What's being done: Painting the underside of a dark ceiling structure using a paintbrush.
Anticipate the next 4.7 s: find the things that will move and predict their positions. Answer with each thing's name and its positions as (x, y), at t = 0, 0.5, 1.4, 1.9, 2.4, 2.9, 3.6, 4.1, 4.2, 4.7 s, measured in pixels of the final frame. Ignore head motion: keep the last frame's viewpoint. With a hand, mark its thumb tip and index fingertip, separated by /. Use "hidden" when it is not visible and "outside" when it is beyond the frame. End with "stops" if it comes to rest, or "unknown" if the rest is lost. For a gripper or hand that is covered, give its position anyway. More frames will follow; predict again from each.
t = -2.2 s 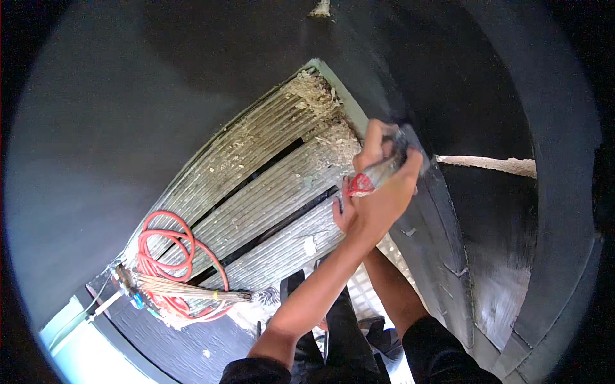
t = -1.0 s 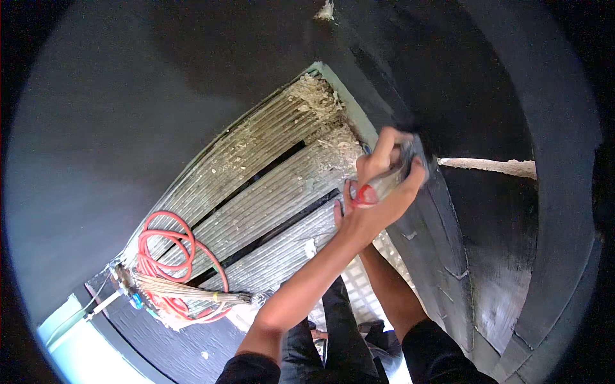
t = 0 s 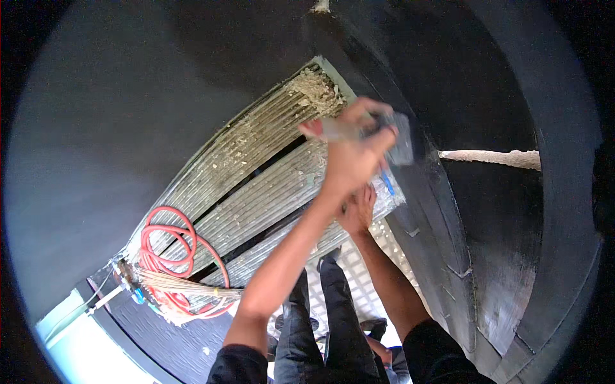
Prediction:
paintbrush with red-tipped handle: (363, 131) (297, 28) (330, 62) (292, 51) (303, 136) (299, 125) (288, 46) (291, 46) (300, 55) (300, 41)
left hand: (396, 131)/(389, 114) (315, 21)/(304, 16) (360, 64)/(353, 49) (313, 35)/(305, 28) (329, 121)/(321, 113) (311, 138)/(299, 130) (287, 30)/(292, 38) (299, 29)/(295, 31) (308, 38)/(306, 39) (324, 35)/(316, 34)

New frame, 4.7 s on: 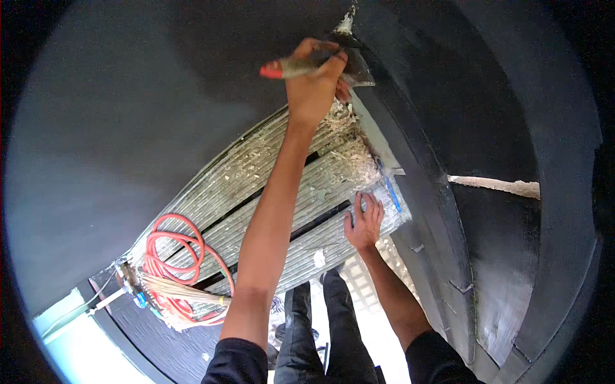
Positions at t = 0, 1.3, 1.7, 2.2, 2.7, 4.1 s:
paintbrush with red-tipped handle: (322, 63) (415, 216) (368, 118) (395, 195) (416, 236) (439, 301)
left hand: (345, 59)/(337, 57) (427, 205)/(421, 179) (388, 112)/(373, 89) (421, 189)/(408, 160) (437, 232)/(421, 203) (453, 298)/(450, 272)
right hand: (348, 215)/(359, 194) (355, 191)/(355, 169) (347, 190)/(349, 169) (376, 239)/(376, 234) (335, 320)/(342, 312) (301, 342)/(324, 329)

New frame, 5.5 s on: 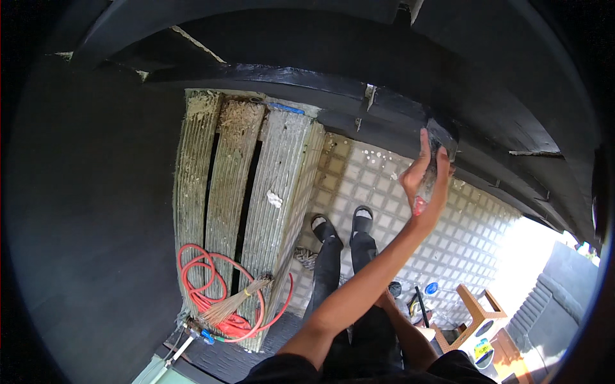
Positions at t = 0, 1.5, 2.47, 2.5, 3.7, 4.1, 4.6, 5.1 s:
paintbrush with red-tipped handle: (432, 161) (380, 148) (337, 128) (341, 132) (495, 197) (349, 141) (482, 195) (387, 152)
left hand: (440, 150)/(419, 129) (284, 182)/(261, 154) (265, 181)/(253, 160) unknown
right hand: (362, 298)/(372, 277) (377, 156)/(384, 141) (359, 138)/(365, 127) (354, 140)/(360, 130) (489, 196)/(493, 193) (344, 142)/(350, 134) (478, 197)/(481, 195) (379, 151)/(385, 145)

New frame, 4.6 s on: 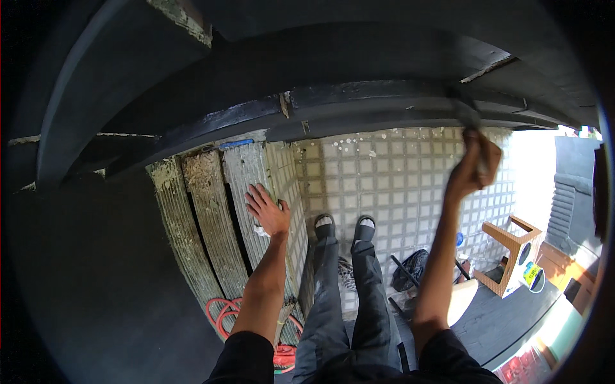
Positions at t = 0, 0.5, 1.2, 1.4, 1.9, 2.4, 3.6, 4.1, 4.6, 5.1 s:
paintbrush with red-tipped handle: (473, 132) (346, 135) (267, 149) (191, 168) (272, 148) (162, 173) (249, 159) (171, 178) (162, 180) (166, 175)
right hand: (470, 136)/(472, 133) (338, 137)/(340, 128) (248, 143)/(257, 134) (180, 166)/(184, 153) (262, 144)/(264, 138) (152, 174)/(158, 167) (242, 160)/(240, 140) (160, 181)/(157, 176) (218, 178)/(201, 162) (267, 201)/(242, 174)

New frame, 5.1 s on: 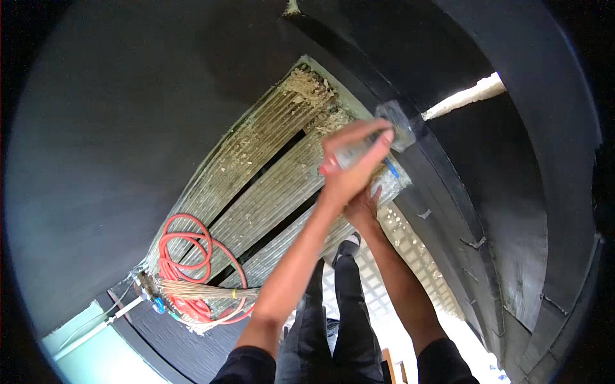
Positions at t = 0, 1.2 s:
paintbrush with red-tipped handle: (373, 140) (308, 92)
left hand: (386, 131)/(382, 123) (321, 85)/(320, 75)

